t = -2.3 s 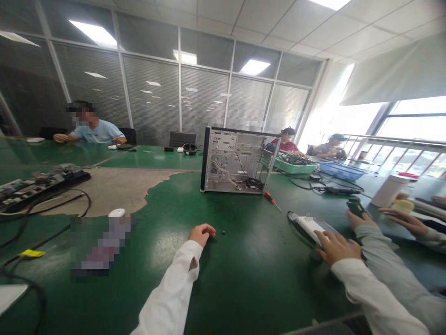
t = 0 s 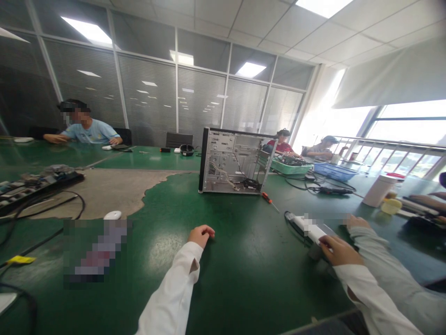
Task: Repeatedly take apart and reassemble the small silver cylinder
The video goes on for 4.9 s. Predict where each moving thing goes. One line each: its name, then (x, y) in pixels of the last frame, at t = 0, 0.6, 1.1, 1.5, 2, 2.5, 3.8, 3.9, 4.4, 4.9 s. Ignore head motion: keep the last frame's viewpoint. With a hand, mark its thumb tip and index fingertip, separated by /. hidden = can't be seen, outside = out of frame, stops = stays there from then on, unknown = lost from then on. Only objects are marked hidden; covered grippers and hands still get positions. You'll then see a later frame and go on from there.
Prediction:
small silver cylinder: hidden (337, 261) (322, 263) (243, 241) (213, 232) (214, 231) (219, 227) stops
left hand: (206, 235)/(214, 233) (207, 235)/(214, 234) (207, 235)/(214, 234) (206, 236)/(214, 233) (206, 238)/(213, 230) (207, 240)/(213, 230) (216, 227)/(215, 225) (216, 227)/(215, 225) (216, 224)/(217, 223) (221, 236)/(220, 226)
right hand: (322, 242)/(320, 242) (329, 257)/(331, 244) (317, 267)/(317, 249) (243, 249)/(240, 231) (215, 239)/(212, 225) (217, 239)/(214, 225) (217, 240)/(222, 222) (217, 240)/(222, 223) (218, 233)/(220, 227) (223, 224)/(220, 233)

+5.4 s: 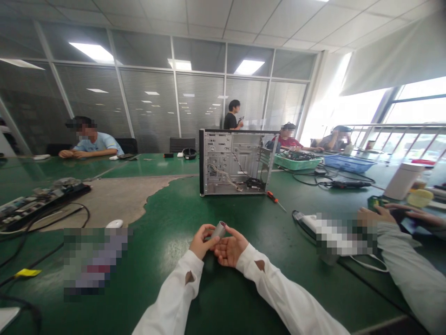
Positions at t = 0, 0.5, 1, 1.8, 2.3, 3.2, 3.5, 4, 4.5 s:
small silver cylinder: (219, 232) (224, 231) (224, 234) (217, 236) (219, 237) (217, 236) (216, 239) (223, 242) (220, 236)
right hand: (226, 227)/(215, 243) (222, 235)/(218, 235) (219, 246)/(226, 225) (216, 253)/(220, 226) (216, 253)/(220, 232) (218, 249)/(219, 230) (219, 241)/(218, 232) (221, 239)/(218, 231) (221, 243)/(221, 227)

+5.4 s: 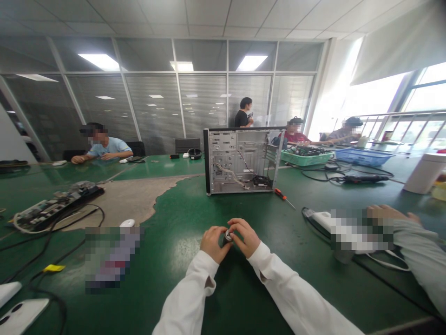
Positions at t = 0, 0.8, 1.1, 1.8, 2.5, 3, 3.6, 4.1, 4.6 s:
small silver cylinder: (227, 236) (224, 235) (224, 236) (229, 238) (308, 279) (337, 279) (370, 280) stops
tiny dark metal insert: (228, 233) (243, 236) (243, 236) (243, 236) (243, 236) (243, 236) hidden hidden hidden
left hand: (229, 245)/(228, 232) (224, 246)/(222, 232) (223, 246)/(222, 234) (222, 246)/(227, 236) (234, 263)/(242, 262) unknown
right hand: (234, 234)/(229, 233) (257, 233)/(249, 230) (254, 233)/(248, 229) (237, 238)/(233, 224) (302, 284)/(298, 263) unknown

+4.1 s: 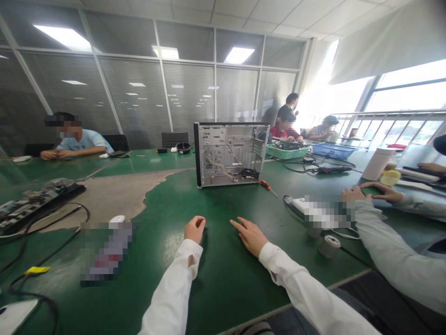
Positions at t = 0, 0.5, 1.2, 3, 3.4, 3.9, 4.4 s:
small silver cylinder: (313, 230) (313, 230) (313, 230) hidden (230, 227) (216, 225) (217, 224)
left hand: (204, 220)/(206, 220) (205, 223)/(207, 221) (206, 225)/(208, 223) (206, 226)/(208, 223) (205, 229)/(208, 223) (218, 234)/(216, 223) (219, 231)/(216, 222)
right hand: (243, 233)/(233, 223) (287, 238)/(280, 233) (333, 238)/(334, 234) unknown

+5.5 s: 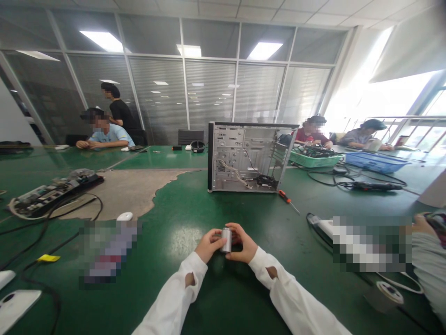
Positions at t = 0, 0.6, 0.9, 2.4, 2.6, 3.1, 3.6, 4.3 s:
small silver cylinder: (226, 240) (226, 240) (229, 239) (221, 231) (224, 236) stops
left hand: (227, 239)/(225, 234) (223, 233)/(225, 230) (224, 238)/(226, 229) (224, 237)/(220, 227) (226, 242)/(225, 230) (226, 244)/(231, 234) (227, 245)/(233, 232) (221, 231)/(235, 240)
right hand: (228, 259)/(228, 227) (227, 255)/(227, 234) (231, 240)/(228, 235) (239, 228)/(229, 239) (239, 230)/(234, 233) (232, 240)/(234, 229) (229, 246)/(237, 228) (230, 252)/(232, 223)

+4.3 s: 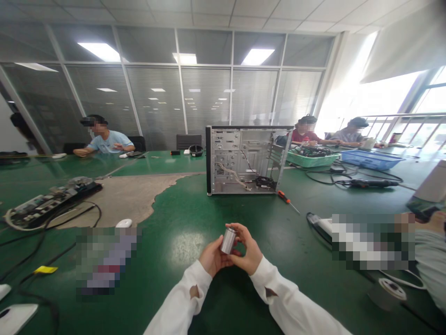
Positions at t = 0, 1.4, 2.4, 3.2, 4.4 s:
small silver cylinder: (228, 241) (225, 240) (225, 242) (228, 245) (219, 238)
left hand: (221, 234)/(235, 243) (229, 248)/(222, 238) (231, 251)/(226, 241) (232, 255)/(230, 240) (214, 248)/(217, 233)
right hand: (232, 255)/(232, 226) (232, 253)/(229, 228) (232, 248)/(228, 233) (238, 237)/(235, 234) (254, 240)/(245, 234)

